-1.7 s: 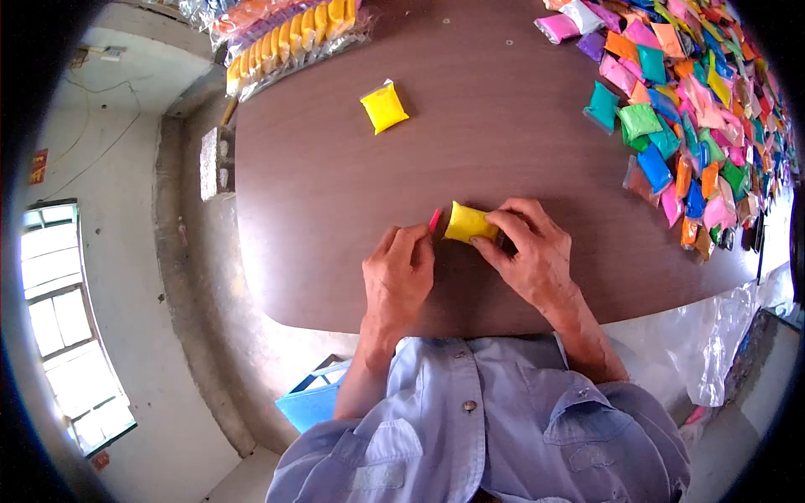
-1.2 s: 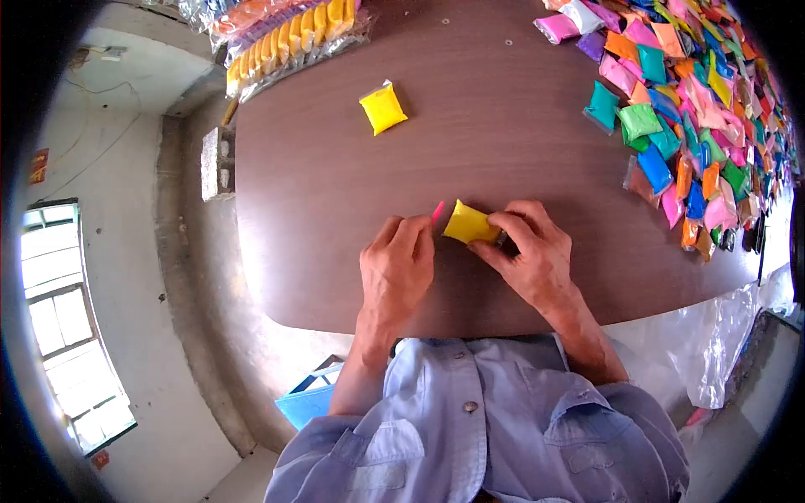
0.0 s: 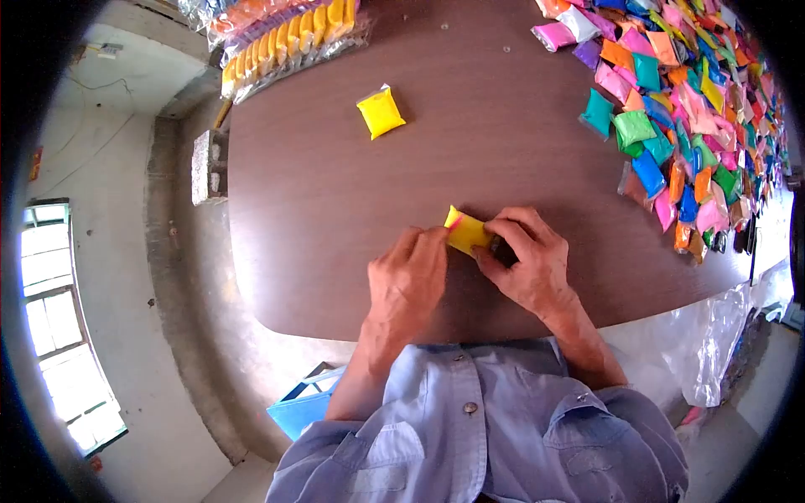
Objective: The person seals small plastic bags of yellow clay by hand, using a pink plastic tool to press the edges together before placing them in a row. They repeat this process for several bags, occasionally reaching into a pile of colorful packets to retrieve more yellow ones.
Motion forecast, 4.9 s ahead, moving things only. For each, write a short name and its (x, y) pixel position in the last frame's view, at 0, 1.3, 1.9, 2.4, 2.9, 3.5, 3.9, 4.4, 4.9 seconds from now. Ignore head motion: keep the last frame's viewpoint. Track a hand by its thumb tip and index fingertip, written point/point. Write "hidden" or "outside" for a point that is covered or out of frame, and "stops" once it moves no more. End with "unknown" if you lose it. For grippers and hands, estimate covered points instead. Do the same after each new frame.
pink plastic tool: (452, 228) (283, 121) (287, 122) (287, 121) (286, 123) (289, 126) (293, 123) (315, 159) (344, 218)
small bag of yellow clay: (468, 233) (439, 113) (415, 99) stops
small bag of yellow clay: hidden hidden hidden outside outside (565, 82) (510, 137) (500, 144) (496, 149)
left hand: (439, 244)/(442, 235) (277, 133)/(278, 131) (279, 133)/(280, 130) (276, 131)/(278, 130) (277, 131)/(279, 130) (281, 134)/(283, 133) (287, 134)/(284, 128) (311, 168)/(309, 164) (453, 197)/(436, 175)
right hand: (482, 250)/(492, 227) (442, 135)/(438, 111) (425, 116)/(422, 90) outside outside (582, 76)/(568, 71) (511, 132)/(515, 131) (499, 137)/(502, 135) (495, 144)/(497, 138)

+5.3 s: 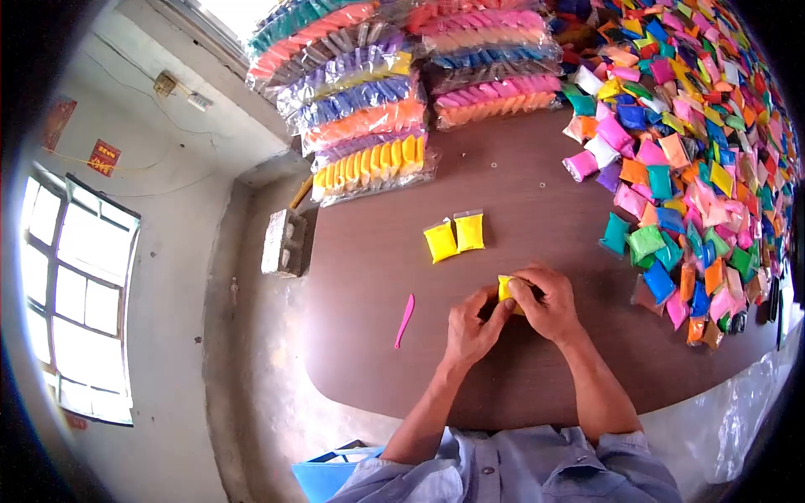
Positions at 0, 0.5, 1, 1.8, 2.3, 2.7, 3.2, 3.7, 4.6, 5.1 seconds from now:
small bag of yellow clay: (509, 293) (508, 296) (503, 296) (501, 299) (508, 297) (499, 294) (498, 285) (501, 278) (503, 289) (504, 293)
right hand: (513, 284)/(513, 277) (515, 287)/(515, 280) (511, 293)/(512, 284) (509, 300)/(511, 288) (518, 281)/(518, 280) (510, 290)/(513, 283) stops

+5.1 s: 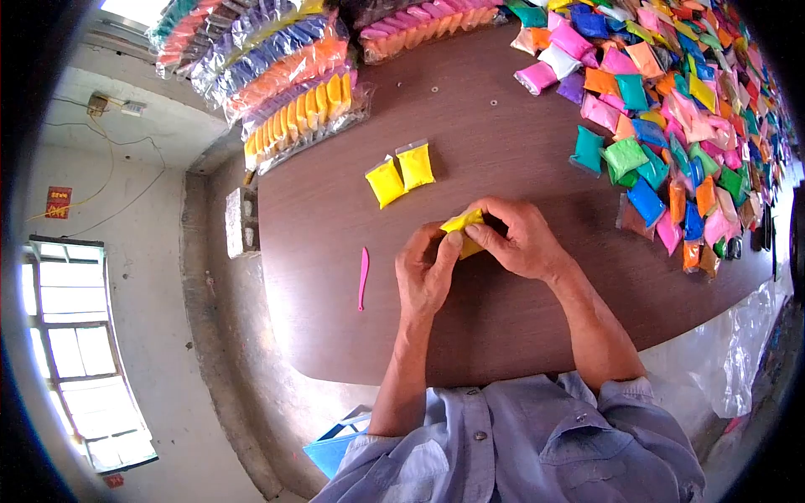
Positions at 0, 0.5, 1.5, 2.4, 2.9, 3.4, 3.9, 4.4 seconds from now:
small bag of yellow clay: (464, 231) (466, 236) (462, 235) (459, 221) (458, 217) (458, 215) (458, 227) (457, 235)

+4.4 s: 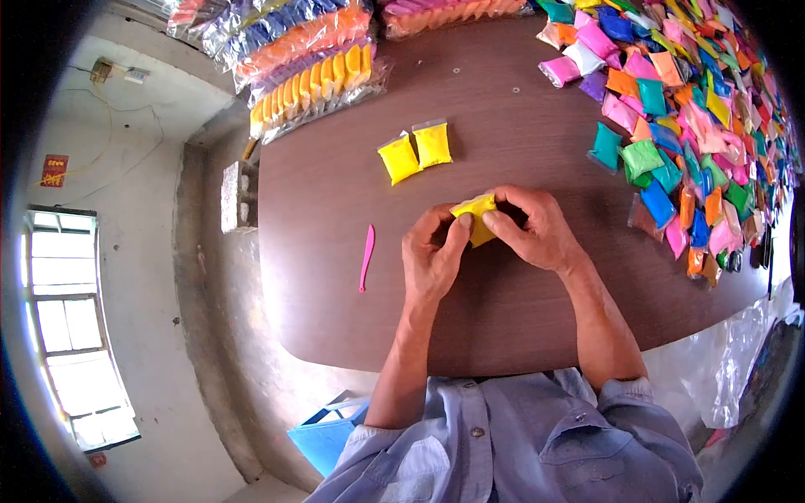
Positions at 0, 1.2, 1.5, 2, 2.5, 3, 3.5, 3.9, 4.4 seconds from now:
small bag of yellow clay: (474, 218) (482, 216) (470, 208) (462, 186) (487, 191) (480, 202) (479, 211) (480, 208) (483, 200)
left hand: (464, 218)/(464, 213) (482, 226)/(474, 219) (469, 219)/(468, 214) (460, 210)/(452, 205) (475, 208)/(464, 194) (465, 204)/(465, 199) (460, 204)/(460, 198) (463, 205)/(465, 196) (475, 213)/(472, 203)
right hand: (488, 216)/(489, 205) (497, 205)/(494, 200) (496, 208)/(493, 193) (489, 205)/(496, 180) (496, 197)/(491, 186) (485, 210)/(485, 195) (483, 212)/(483, 197) (490, 201)/(487, 192) (491, 197)/(489, 187)

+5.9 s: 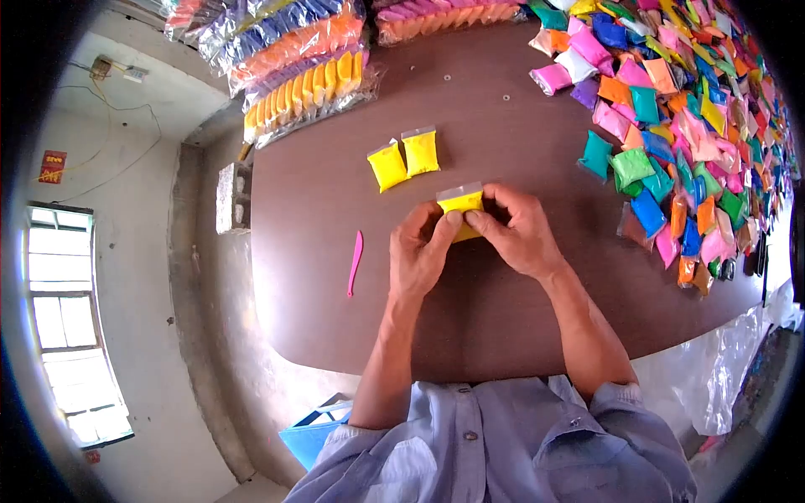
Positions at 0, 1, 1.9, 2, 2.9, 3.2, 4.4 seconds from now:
left hand: (453, 214)/(453, 212) (453, 220)/(453, 214) (467, 225)/(458, 213) (466, 225)/(456, 214) (451, 217)/(452, 212) (463, 222)/(456, 214) (456, 218)/(454, 211)

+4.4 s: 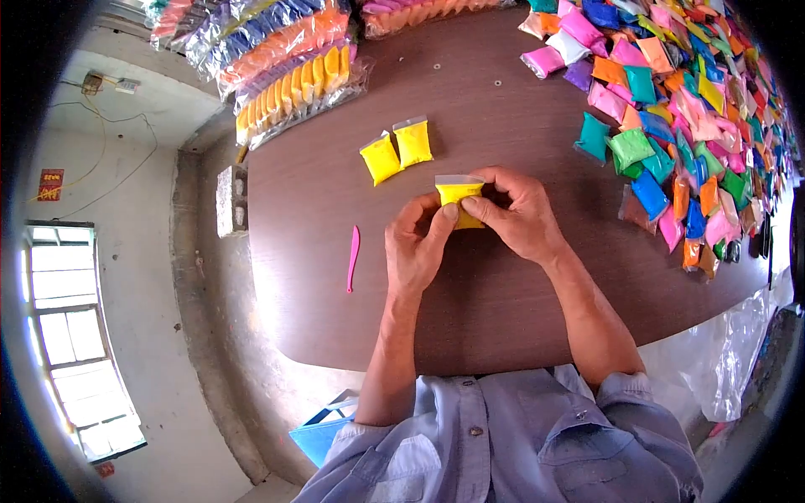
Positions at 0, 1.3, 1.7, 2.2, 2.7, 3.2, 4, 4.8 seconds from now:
small bag of yellow clay: (380, 158) (381, 142) (388, 151) (381, 149) (373, 147) (373, 147) (375, 154) (375, 154)
small bag of yellow clay: (460, 201) (475, 195) (473, 196) (470, 196) (468, 198) (467, 197) stops
left hand: (450, 208)/(449, 200) (425, 160)/(406, 140) (424, 165)/(401, 140) (407, 173)/(405, 143) (424, 181)/(409, 146) (422, 176)/(409, 149) (446, 202)/(435, 184) (458, 211)/(448, 202)
right hand: (467, 201)/(467, 182) (481, 185)/(482, 182) (477, 185)/(480, 182) (476, 186)/(477, 181) (473, 186)/(474, 182) (473, 189)/(475, 185) (475, 188)/(475, 178) (476, 182)/(471, 177)

